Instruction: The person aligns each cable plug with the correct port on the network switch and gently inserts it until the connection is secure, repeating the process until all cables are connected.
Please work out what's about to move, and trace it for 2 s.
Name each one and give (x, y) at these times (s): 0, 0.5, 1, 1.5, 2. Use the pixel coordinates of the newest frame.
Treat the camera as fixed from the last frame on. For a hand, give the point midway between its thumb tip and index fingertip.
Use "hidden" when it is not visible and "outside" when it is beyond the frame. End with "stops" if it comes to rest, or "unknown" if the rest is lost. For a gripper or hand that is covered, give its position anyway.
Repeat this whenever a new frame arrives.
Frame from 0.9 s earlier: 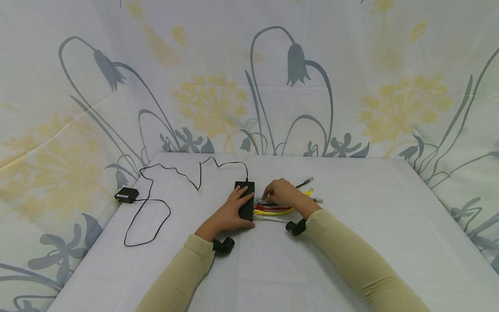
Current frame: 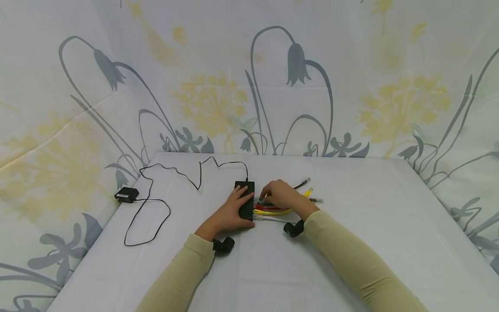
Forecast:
dark gray Ethernet cable: (295, 188) (295, 189) (300, 199) stops

